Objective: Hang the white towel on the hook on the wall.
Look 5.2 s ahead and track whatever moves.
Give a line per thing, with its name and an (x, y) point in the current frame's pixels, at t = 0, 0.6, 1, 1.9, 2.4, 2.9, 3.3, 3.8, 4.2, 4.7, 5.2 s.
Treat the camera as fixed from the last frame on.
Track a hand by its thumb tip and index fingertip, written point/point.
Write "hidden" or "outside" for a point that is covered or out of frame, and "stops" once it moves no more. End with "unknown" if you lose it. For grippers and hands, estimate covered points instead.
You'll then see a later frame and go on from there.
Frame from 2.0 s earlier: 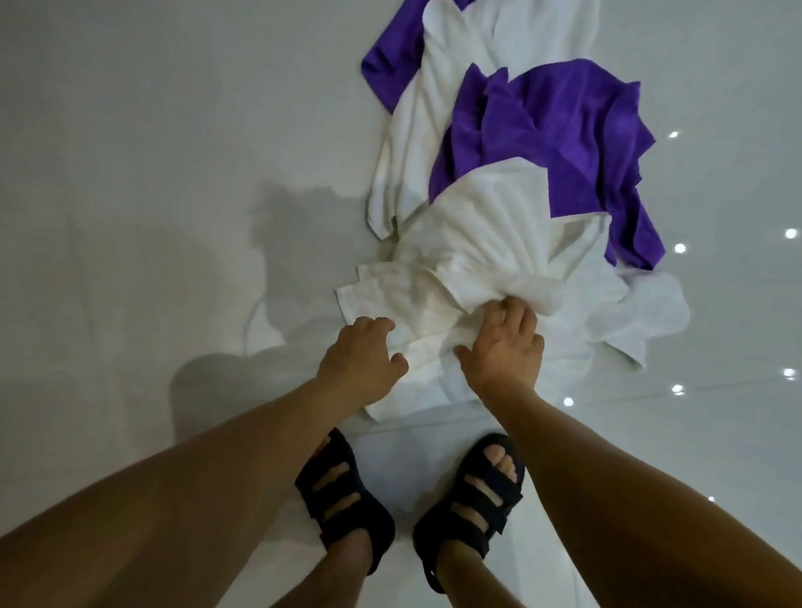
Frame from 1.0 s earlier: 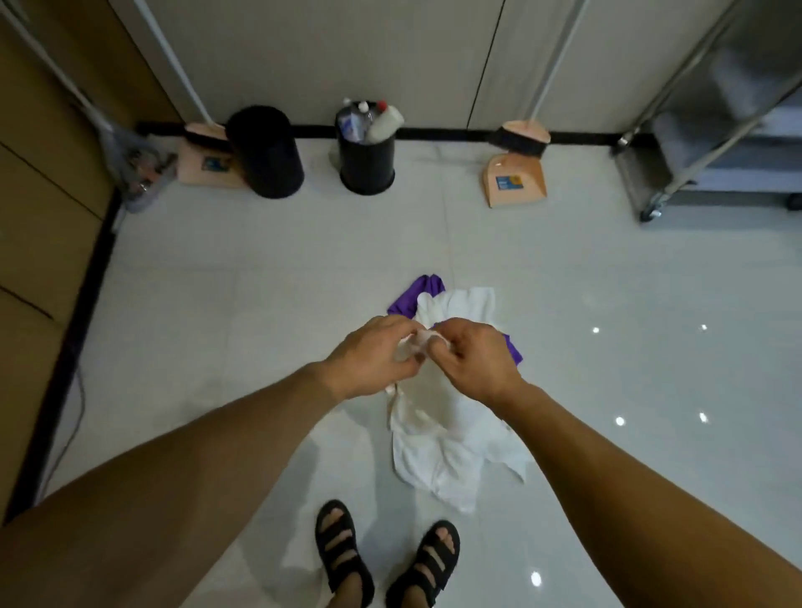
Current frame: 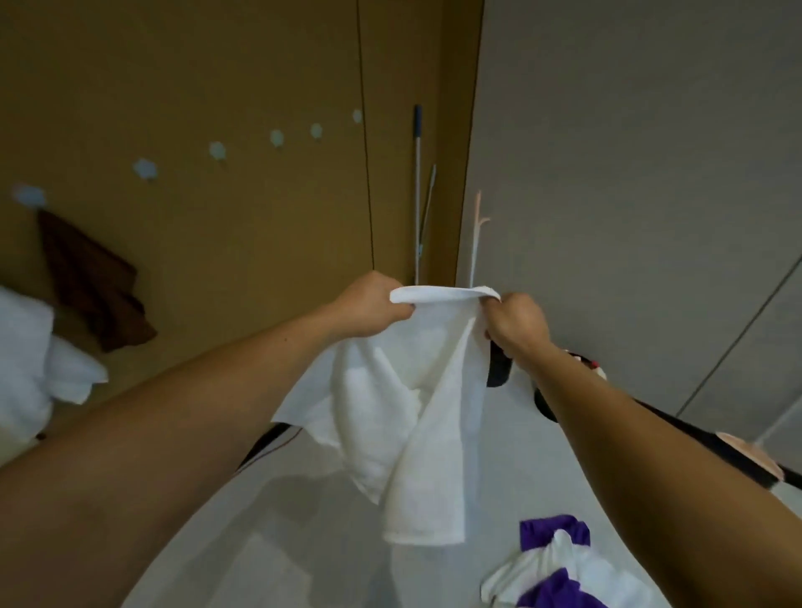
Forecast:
white towel: (407, 401) (311, 325) (189, 339) (130, 385) (151, 346) (132, 345) (130, 350) (116, 346) (120, 320) (129, 316) (41, 309)
left hand: (413, 311)/(406, 316) (228, 337)/(234, 359) (118, 322)/(151, 357) (2, 332)/(16, 344) (8, 266)/outside outside outside outside outside outside outside
right hand: (492, 295)/(488, 322) (348, 208)/(313, 219) (148, 173)/(128, 206) (246, 270)/(250, 261) (252, 243)/(256, 252) (230, 276)/(228, 259) (204, 253)/(211, 251) (198, 253)/(196, 242) (196, 227)/(202, 214) (191, 204)/(197, 204) (34, 203)/(48, 175)

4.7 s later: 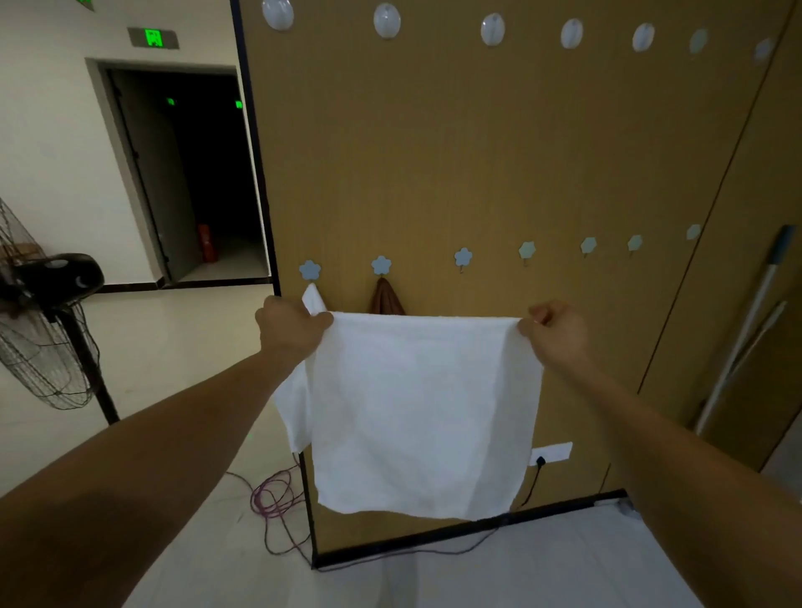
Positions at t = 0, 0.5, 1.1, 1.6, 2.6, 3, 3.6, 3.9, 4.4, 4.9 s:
white towel: (424, 414) (369, 383) (280, 280) (280, 195) (295, 132) (292, 131) (306, 146) (304, 141) (307, 153) (283, 153)
left hand: (323, 313)/(307, 324) (271, 277)/(295, 273) (259, 193)/(260, 210) (251, 87)/(255, 107) (262, 29)/(250, 36) (268, 30)/(262, 15) (283, 54)/(275, 50) (270, 92)/(283, 80) (283, 150)/(285, 137) (262, 103)/(257, 90)
right hand: (525, 323)/(531, 324) (409, 299)/(425, 274) (336, 200)/(351, 216) (286, 106)/(313, 107) (291, 16)/(308, 25) (291, 31)/(287, 36) (285, 56)/(297, 50) (279, 49)/(287, 48) (290, 120)/(296, 98) (274, 122)/(297, 108)

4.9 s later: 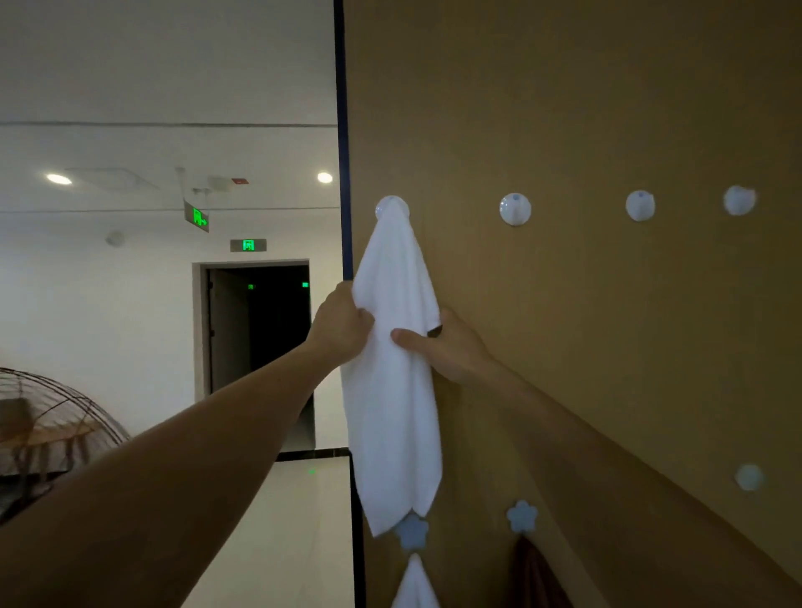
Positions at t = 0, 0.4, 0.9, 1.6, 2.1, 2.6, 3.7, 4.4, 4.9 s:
white towel: (395, 370) (470, 422) stops
left hand: (368, 305)/(361, 291) (412, 386)/(406, 333) outside unknown
right hand: (388, 331)/(410, 308) (458, 449)/(526, 416) unknown

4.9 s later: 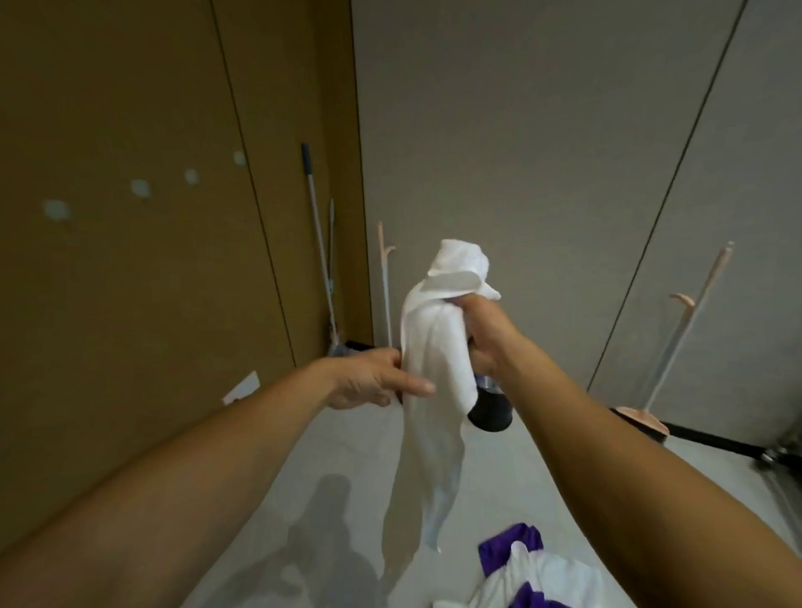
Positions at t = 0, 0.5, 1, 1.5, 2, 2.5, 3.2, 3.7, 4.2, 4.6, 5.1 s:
white towel: (439, 364) (302, 432) (204, 442) (158, 437) (124, 423) (65, 423) (84, 435) (96, 422) (97, 422) (99, 407) (134, 413)
left hand: (434, 386)/(436, 363) (272, 326)/(274, 317) (76, 372)/(74, 379) (57, 346)/(97, 351) outside outside outside outside outside outside outside
right hand: (435, 293)/(430, 300) (264, 346)/(289, 340) (188, 320)/(183, 336) (85, 332)/(167, 312) (204, 287)/(220, 290) (167, 282)/(194, 276) (196, 290)/(207, 289) (174, 297)/(187, 272) (179, 298)/(190, 293) (207, 273)/(212, 270) (212, 279)/(207, 274)

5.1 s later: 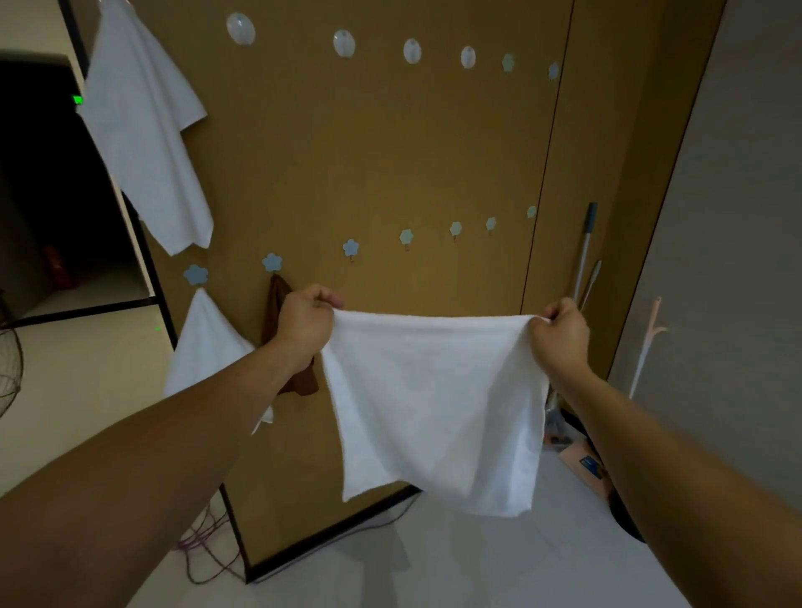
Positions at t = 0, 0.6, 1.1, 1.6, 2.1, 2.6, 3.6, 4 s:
white towel: (436, 407) (340, 397) (271, 266) (254, 213) (260, 144) (258, 134) (262, 143) (276, 148)
left hand: (318, 308)/(342, 304) (319, 320)/(305, 327) (235, 195)/(243, 202) (229, 118)/(219, 131) (217, 13)/(212, 29) (209, 13)/(199, 22) (249, 56)/(238, 32) (242, 74)/(248, 72)
right hand: (539, 326)/(539, 321) (384, 302)/(398, 303) (312, 206)/(323, 216) (269, 130)/(275, 129) (273, 29)/(279, 39) (263, 22)/(274, 34) (244, 55)/(251, 42) (252, 72)/(252, 70)

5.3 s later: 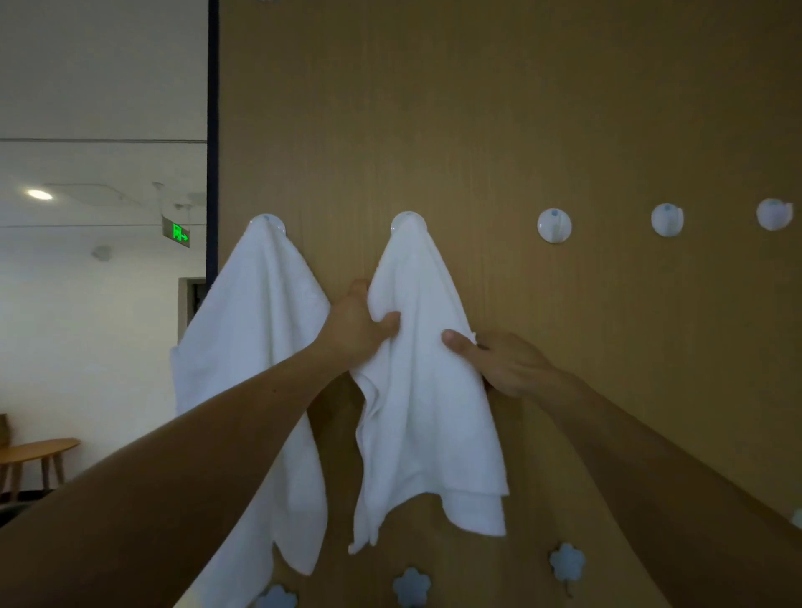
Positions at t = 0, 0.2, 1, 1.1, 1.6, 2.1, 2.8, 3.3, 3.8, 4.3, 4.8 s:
white towel: (424, 389) (427, 392) (385, 365) (385, 365) hidden hidden hidden hidden hidden hidden hidden
left hand: (402, 308)/(374, 282) (403, 308)/(367, 254) (473, 500)/(468, 408) (555, 595)/(548, 476) unknown
right hand: (445, 328)/(460, 362) (442, 311)/(475, 284) (568, 593)/(627, 528) outside unknown

